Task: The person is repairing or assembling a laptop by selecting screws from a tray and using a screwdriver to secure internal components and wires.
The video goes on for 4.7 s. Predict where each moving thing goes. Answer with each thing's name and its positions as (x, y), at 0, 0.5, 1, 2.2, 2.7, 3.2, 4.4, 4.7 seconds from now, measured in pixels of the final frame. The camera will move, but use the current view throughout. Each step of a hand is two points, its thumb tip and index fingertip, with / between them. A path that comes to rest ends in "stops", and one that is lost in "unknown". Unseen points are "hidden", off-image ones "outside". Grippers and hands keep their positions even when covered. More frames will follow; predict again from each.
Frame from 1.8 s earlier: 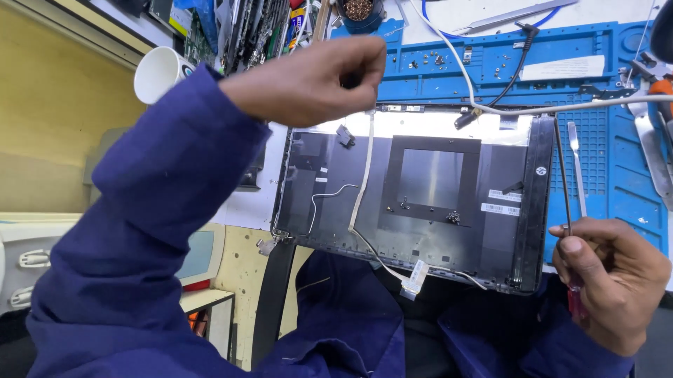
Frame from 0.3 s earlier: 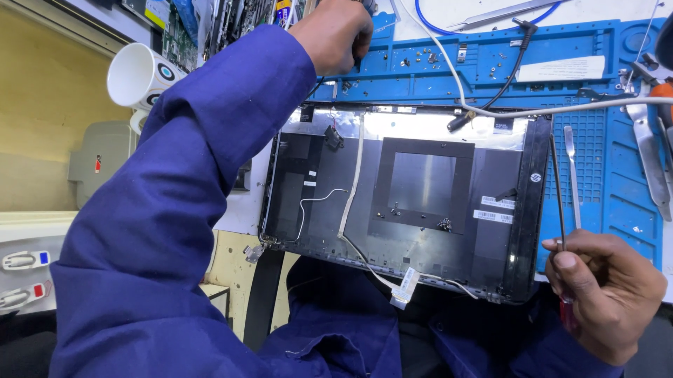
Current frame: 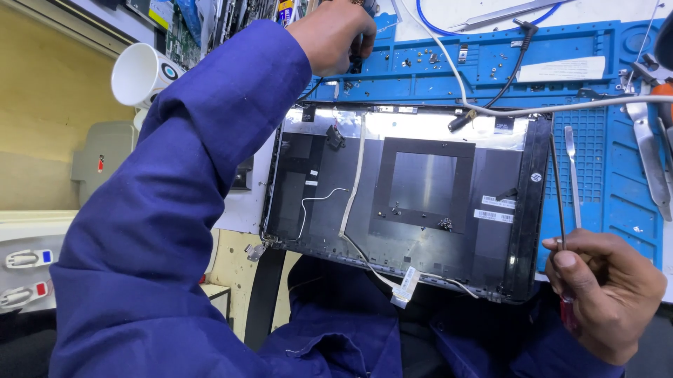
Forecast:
long screwdriver with red handle: (563, 237) (562, 237) (565, 236) (555, 267) (550, 278) (554, 286) (568, 313) (531, 319)
tiny screw with brass insert nut: hidden hidden hidden (380, 207) (379, 214) (378, 214) (387, 250) (362, 240)
left hand: (338, 54)/(360, 58) (342, 43)/(356, 51) (393, 170)/(446, 117) (369, 217)/(373, 206) (364, 219)/(373, 215) (365, 211)/(374, 215) (389, 246)/(385, 241) (359, 234)/(360, 229)
right hand: (560, 248)/(557, 251) (561, 249)/(557, 252) (566, 250)/(560, 249) (543, 279)/(544, 264) (532, 290)/(538, 267) (548, 298)/(544, 306) (592, 332)/(569, 306) (543, 325)/(527, 306)

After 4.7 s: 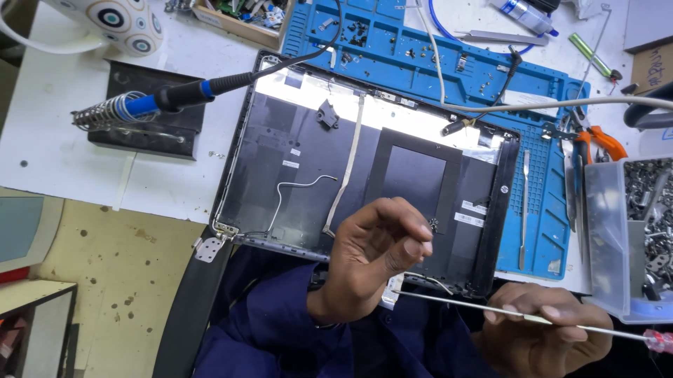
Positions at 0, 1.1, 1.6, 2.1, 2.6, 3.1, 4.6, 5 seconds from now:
long screwdriver with red handle: (557, 323) (604, 316) (602, 303) (644, 352) (624, 324) (612, 320) (609, 335) (609, 334)
tiny screw with brass insert nut: (425, 250) (436, 249) (434, 250) (455, 258) (467, 261) stops
left hand: (420, 243)/(421, 238) (432, 248)/(431, 244) (430, 251)/(431, 249) (453, 260)/(456, 256) (467, 259)/(463, 253) (466, 261)/(466, 255) (463, 263)/(458, 255) (465, 261)/(460, 253)
right hand: (576, 330)/(548, 312) (555, 281)/(540, 281) (491, 256)/(493, 262) (544, 298)/(538, 284) (550, 304)/(519, 280) (530, 287)/(507, 272) (529, 304)/(513, 280) (527, 301)/(512, 277)

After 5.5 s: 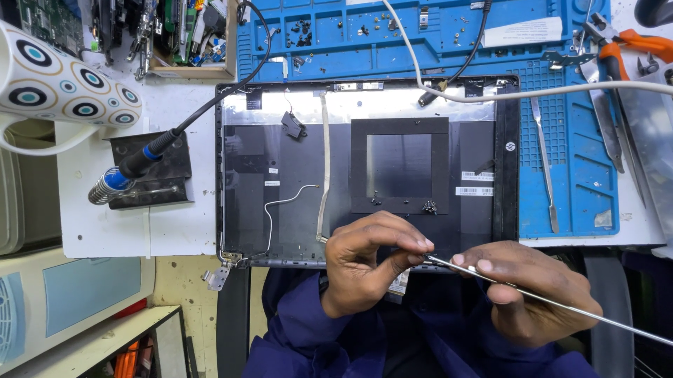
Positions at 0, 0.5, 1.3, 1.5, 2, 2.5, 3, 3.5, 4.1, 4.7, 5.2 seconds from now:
long screwdriver with red handle: (599, 318) (598, 317) (593, 312) (593, 309) (591, 301) (593, 296) (592, 308) (594, 295) (590, 304) (619, 312) (589, 262)
left hand: (427, 254)/(420, 249) (427, 253)/(418, 249) (423, 254)/(402, 239) (423, 255)/(402, 240) (427, 255)/(403, 245) (427, 254)/(406, 248) (426, 254)/(403, 249) (428, 258)/(402, 255) (426, 256)/(398, 246) (425, 253)/(428, 257) (404, 248)/(408, 256)
right hand: (494, 291)/(483, 262) (495, 287)/(485, 262) (491, 284)/(482, 260) (491, 285)/(483, 261) (489, 284)/(485, 257) (492, 273)/(483, 255) (485, 275)/(483, 257) (492, 289)/(481, 258) (490, 290)/(481, 260) (472, 286)/(467, 258) (659, 304)/(617, 255)

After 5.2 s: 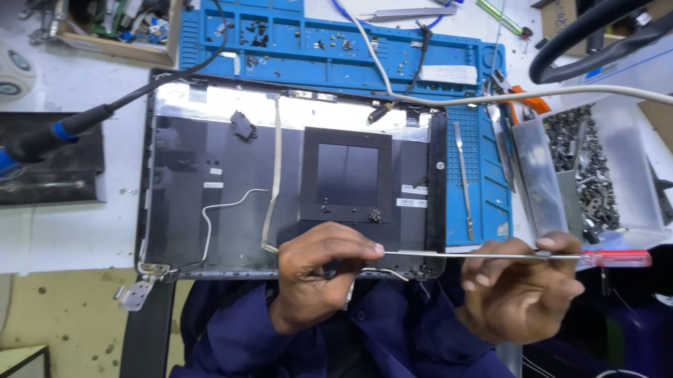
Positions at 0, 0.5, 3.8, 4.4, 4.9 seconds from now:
long screwdriver with red handle: (520, 256) (499, 281) (479, 253) (457, 225) (459, 232)
tiny screw with brass insert nut: (380, 253) (377, 268) (360, 252) (397, 292) (387, 282)
left hand: (369, 249)/(377, 256) (385, 270)/(372, 270) (357, 255)/(325, 262) (399, 306)/(350, 277) (377, 285)/(337, 264)
right hand: (571, 285)/(540, 250) (523, 266)/(530, 277) (535, 265)/(524, 263) (535, 248)/(509, 227) (524, 247)/(499, 231)

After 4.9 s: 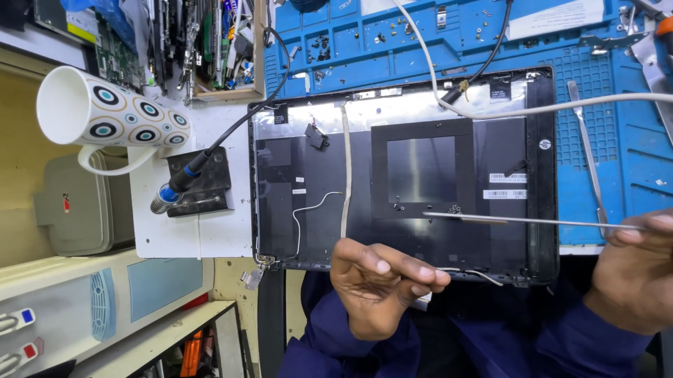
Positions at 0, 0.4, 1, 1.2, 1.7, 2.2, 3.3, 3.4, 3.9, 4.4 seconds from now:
long screwdriver with red handle: (584, 224) (587, 281) (593, 277) (594, 276) (593, 276) (571, 269) (563, 280) (563, 281) (561, 278) (575, 228)
tiny screw with brass insert nut: (436, 287) (415, 275) (414, 270) (413, 269) (413, 269) (392, 259) (396, 254) (395, 251) (392, 245) (381, 215)
left hand: (426, 289)/(382, 265) (409, 282)/(359, 266) (403, 273)/(359, 262) (401, 272)/(358, 263) (402, 269)/(361, 261) (382, 255)/(342, 263) (388, 251)/(363, 251) (386, 248)/(363, 250) (384, 246)/(362, 245) (376, 215)/(378, 213)
right hand: outside/(655, 223) (649, 256)/(636, 265) (648, 258)/(630, 279) (647, 258)/(630, 279) (648, 259)/(630, 279) outside/(646, 282) outside/(657, 281) outside/(641, 302) outside/(637, 310) outside/(640, 274)

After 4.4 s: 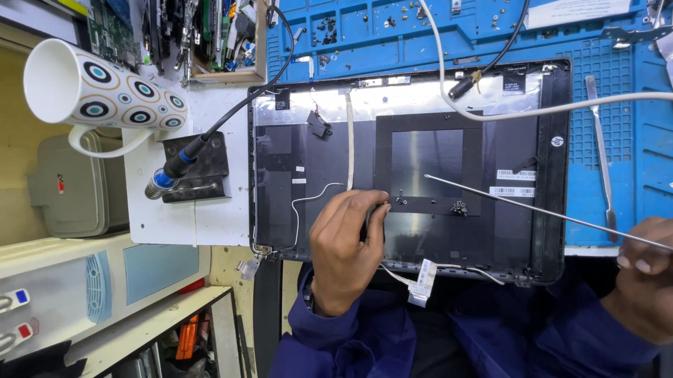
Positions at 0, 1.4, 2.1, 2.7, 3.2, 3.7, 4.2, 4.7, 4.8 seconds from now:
long screwdriver with red handle: (584, 223) (581, 224) (579, 226) (579, 228) (580, 227) (590, 229) stops
clump of small black screws: (459, 208) (459, 208) (459, 208) (459, 208) (465, 213) (441, 224) (442, 246) stops
left hand: (382, 201)/(384, 199) (374, 193)/(387, 182) (383, 194)/(400, 188) (419, 210)/(435, 209) (465, 210)/(464, 204) (436, 221)/(439, 215) (439, 251)/(429, 236) (432, 249)/(423, 235) (432, 249)/(424, 237)

